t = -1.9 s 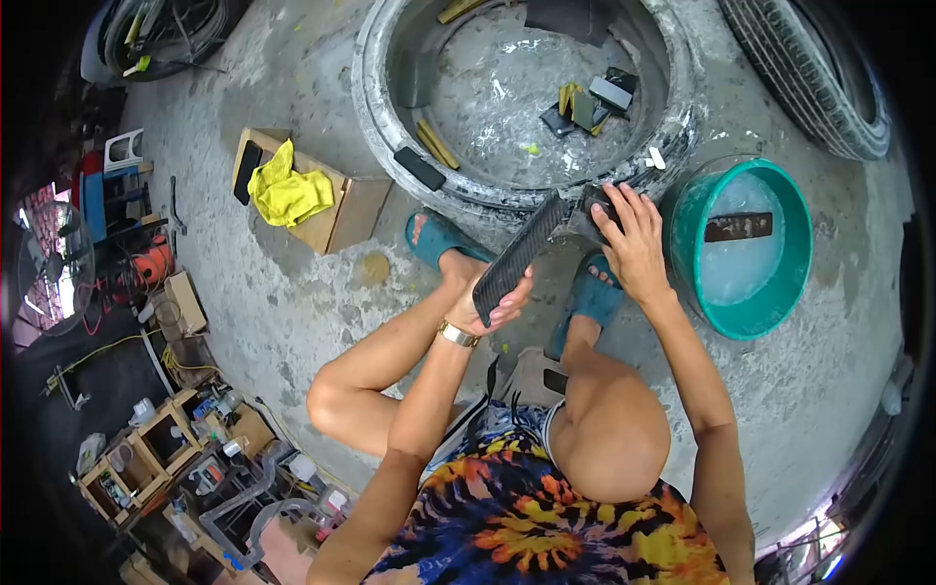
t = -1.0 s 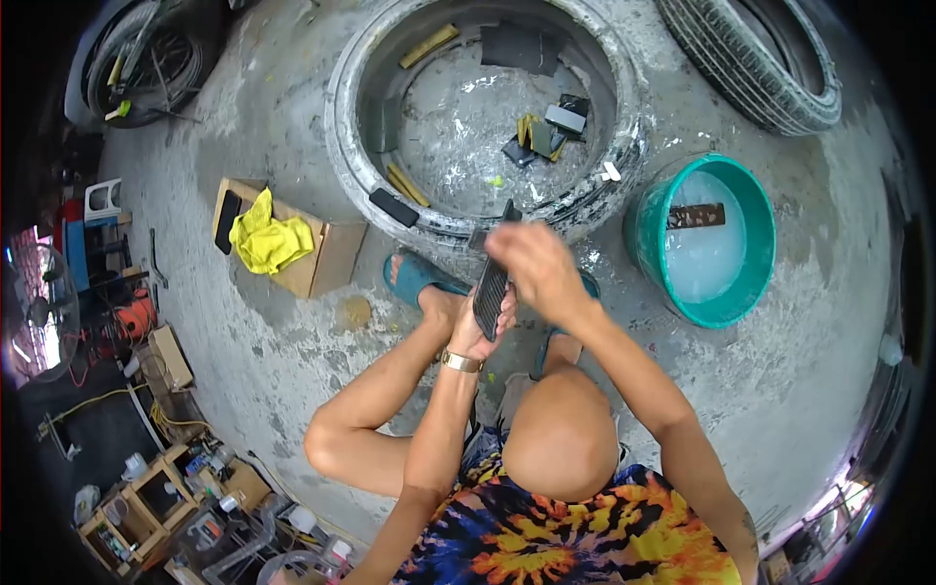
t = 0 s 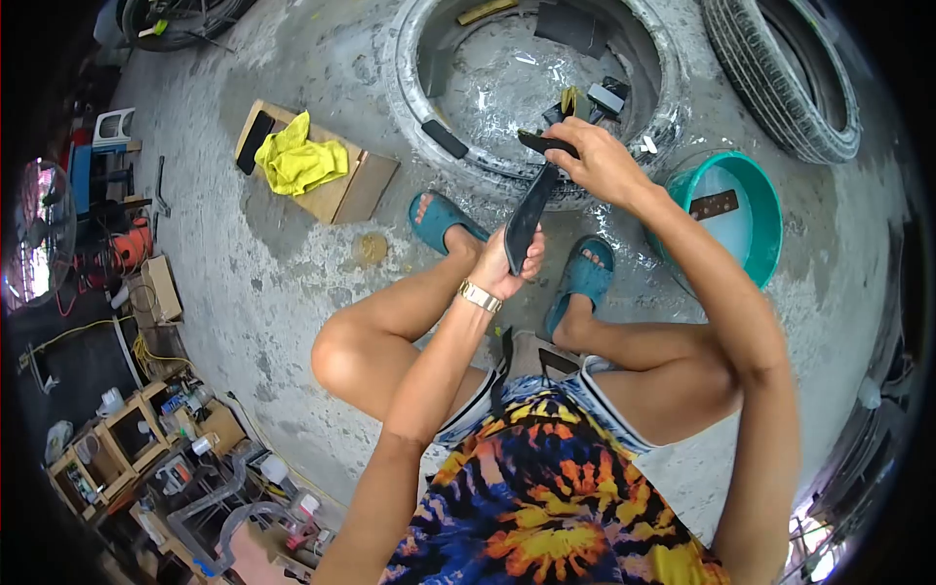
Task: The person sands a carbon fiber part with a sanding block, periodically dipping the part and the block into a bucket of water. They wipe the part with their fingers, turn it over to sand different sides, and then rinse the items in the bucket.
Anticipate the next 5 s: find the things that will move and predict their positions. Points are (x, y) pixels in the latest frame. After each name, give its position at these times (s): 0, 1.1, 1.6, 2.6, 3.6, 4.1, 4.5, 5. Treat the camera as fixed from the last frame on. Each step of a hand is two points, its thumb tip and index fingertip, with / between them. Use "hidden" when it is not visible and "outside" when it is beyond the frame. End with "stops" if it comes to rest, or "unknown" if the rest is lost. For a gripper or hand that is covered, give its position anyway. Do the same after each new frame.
dark sandpaper-wrapped sanding block: (548, 145) (525, 227) (531, 234) (546, 177) (553, 172) (509, 225) (566, 175) (557, 183)
left hand: (523, 224)/(536, 227) (519, 220)/(527, 225) (523, 212)/(529, 225) (514, 224)/(526, 227) (510, 231)/(526, 233) (496, 221)/(510, 224) (520, 216)/(527, 224) (518, 216)/(526, 223)
right hand: (553, 152)/(551, 138) (529, 242)/(524, 229) (540, 249)/(529, 233) (540, 194)/(535, 182) (549, 188)/(543, 171) (524, 228)/(519, 209) (564, 218)/(560, 193) (556, 204)/(552, 184)

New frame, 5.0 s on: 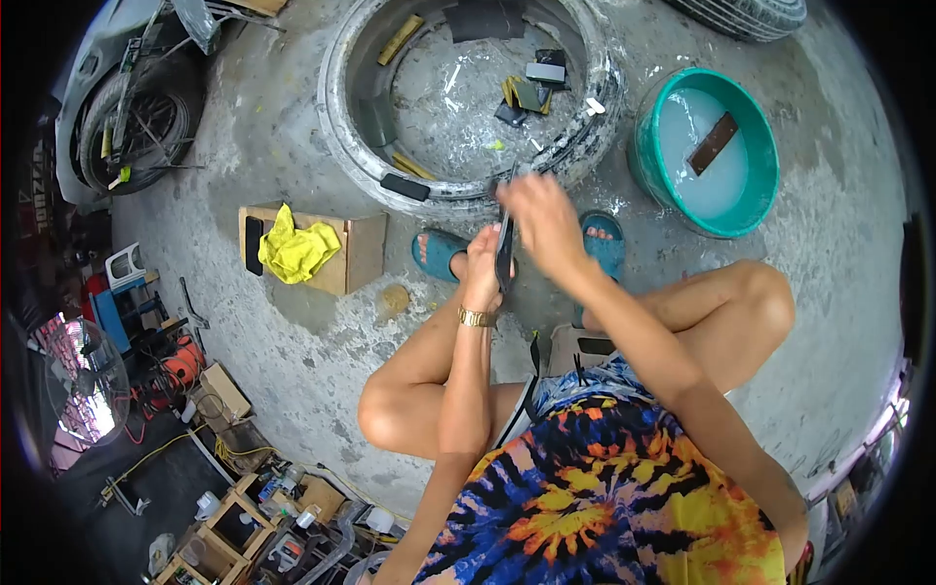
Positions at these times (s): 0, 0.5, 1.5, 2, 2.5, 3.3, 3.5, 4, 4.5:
black carbon fiber part: (506, 234) (496, 221) (515, 221) (685, 121) (729, 113) (703, 110) (721, 122) (697, 127) (528, 248)
dark sandpaper-wrapped sanding block: (507, 193) (482, 250) (538, 173) stops
left hand: (496, 232)/(507, 235) (482, 232)/(499, 232) (486, 238)/(533, 242) (680, 125)/(663, 134) (722, 131)/(708, 133) (698, 116)/(684, 114) (714, 121)/(702, 120) (689, 141)/(679, 138) (513, 280)/(510, 261)
right hand: (517, 212)/(507, 194) (499, 257)/(484, 238) (659, 166)/(654, 134) (690, 125)/(674, 125) (739, 119)/(723, 118) (741, 143)/(726, 130) (760, 161)/(757, 126) (747, 166)/(736, 102) (622, 329)/(590, 307)

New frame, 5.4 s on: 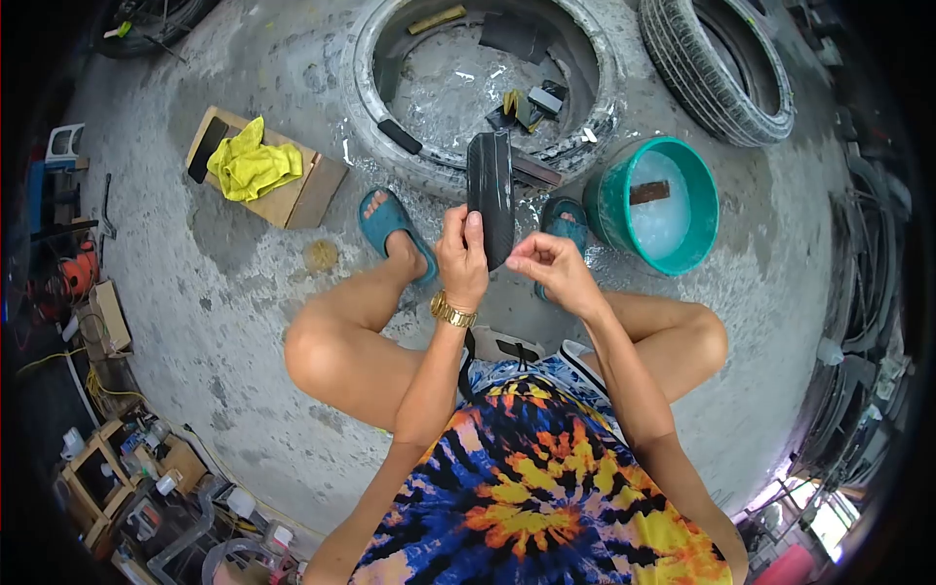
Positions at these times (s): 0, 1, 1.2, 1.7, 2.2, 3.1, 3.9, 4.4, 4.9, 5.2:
black carbon fiber part: (490, 197) (472, 204) (472, 204) (471, 206) (476, 208) (467, 207) (456, 214) stops
dark sandpaper-wrapped sanding block: (532, 170) (532, 170) (532, 170) (532, 170) (532, 170) (532, 170) (510, 166) (509, 160) (461, 174) (457, 156)
left hand: (472, 214)/(470, 209) (458, 215)/(462, 227) (458, 211)/(460, 224) (458, 215)/(458, 227) (466, 219)/(463, 234) (455, 216)/(470, 230) (459, 225)/(468, 219) (457, 227)/(469, 230) (452, 226)/(467, 223) (449, 227)/(463, 221)
right hand: (509, 260)/(513, 264) (513, 201)/(484, 167) (515, 223)/(489, 188) (525, 265)/(504, 242) (540, 175)/(528, 154) (496, 221)/(473, 175) (510, 180)/(503, 152) (511, 171)/(506, 152) (466, 200)/(452, 171) (465, 174)/(455, 149)

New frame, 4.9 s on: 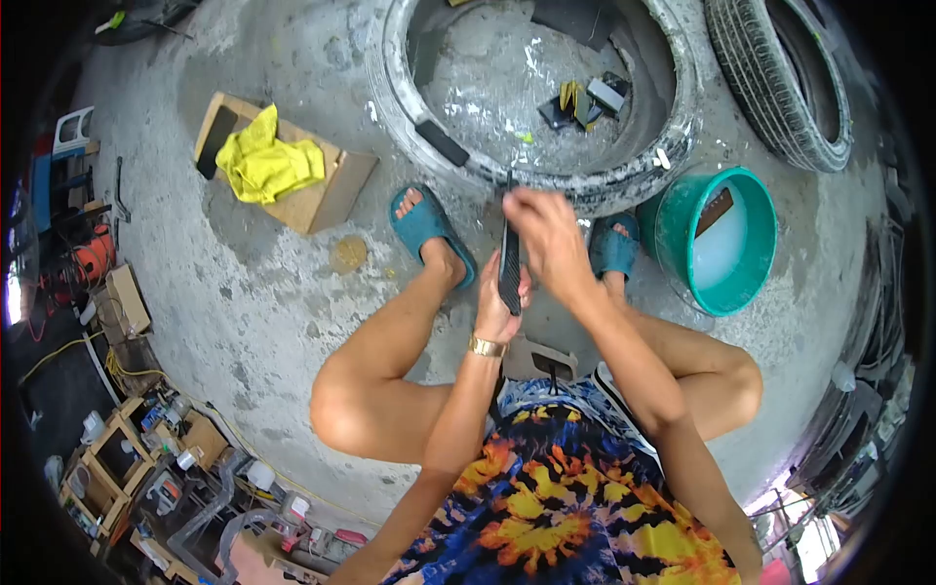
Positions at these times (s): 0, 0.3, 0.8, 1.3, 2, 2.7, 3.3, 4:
black carbon fiber part: (510, 254) (509, 247) (503, 239) (503, 245) (506, 241) (509, 242) (518, 235) (520, 233)
dark sandpaper-wrapped sanding block: (518, 202) (513, 176) (490, 273) (513, 185) (497, 274) (506, 278) (528, 258) (535, 217)
left hand: (501, 257)/(519, 254) (497, 257)/(514, 251) (497, 250)/(513, 250) (509, 262)/(516, 266) (491, 254)/(502, 252) (488, 245)/(509, 250) (506, 239)/(512, 254) (508, 240)/(516, 257)
right hand: (522, 237)/(508, 203) (522, 202)/(513, 172) (516, 284)/(495, 272) (518, 205)/(508, 181) (519, 294)/(498, 275) (527, 297)/(509, 275) (548, 262)/(530, 241) (547, 245)/(540, 218)

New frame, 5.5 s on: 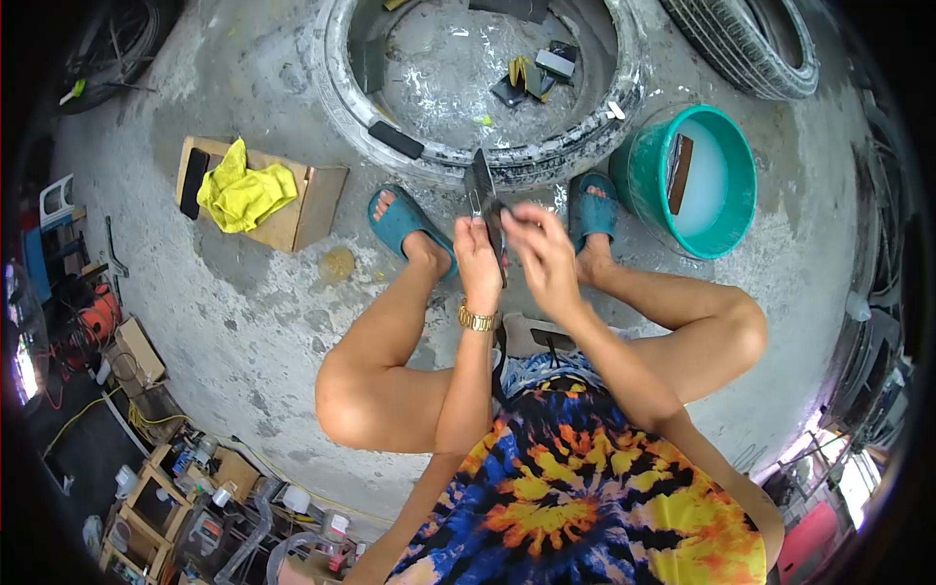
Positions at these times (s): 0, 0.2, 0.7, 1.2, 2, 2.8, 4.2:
dark sandpaper-wrapped sanding block: (503, 216) (500, 201) (506, 203) (480, 152) (481, 177) (481, 220) (508, 208)
right hand: (515, 241)/(507, 216) (512, 231)/(506, 206) (512, 220)/(505, 200) (493, 173)/(477, 150) (498, 201)/(483, 179) (500, 236)/(486, 217) (523, 240)/(514, 219)

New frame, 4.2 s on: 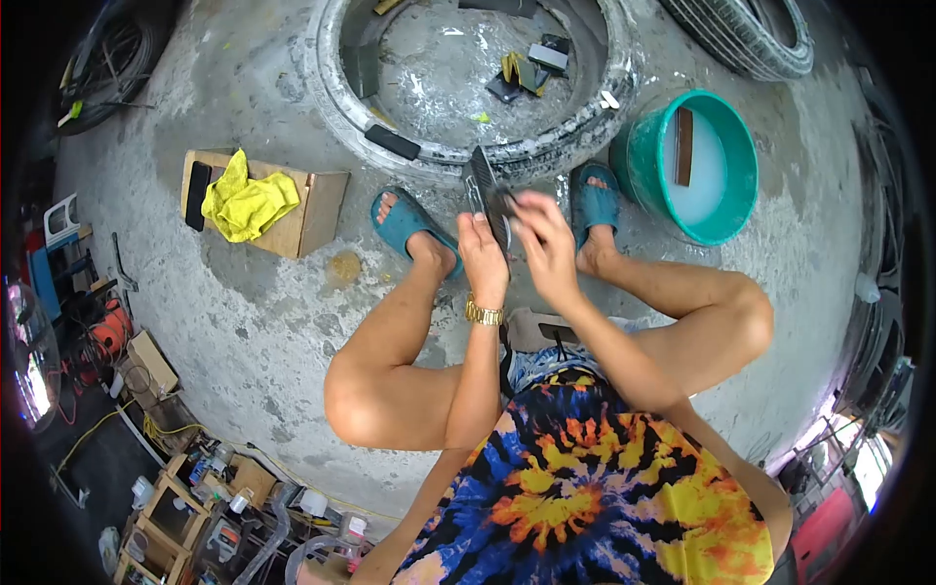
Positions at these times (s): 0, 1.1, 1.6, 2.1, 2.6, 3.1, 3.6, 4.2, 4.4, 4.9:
black carbon fiber part: (488, 203) (479, 211) (471, 211) (550, 180) (695, 148) (721, 118) (717, 115) (728, 153) (703, 145) (608, 169)
dark sandpaper-wrapped sanding block: (505, 203) (489, 177) (483, 125) (533, 153) stops
left hand: (477, 214)/(486, 225) (473, 216)/(486, 226) (467, 218)/(477, 229) (537, 203)/(527, 191) (688, 145)/(677, 131) (715, 118)/(704, 106) (713, 121)/(701, 104) (720, 152)/(707, 150) (691, 153)/(681, 144) (591, 198)/(593, 200)
right hand: (522, 235)/(512, 213) (498, 195)/(486, 178) (496, 139)/(490, 126) (708, 133)/(699, 123) (695, 131)/(679, 126) (709, 157)/(693, 161) (720, 158)/(703, 150) (772, 127)/(742, 113) (762, 133)/(738, 129) (663, 280)/(654, 218)

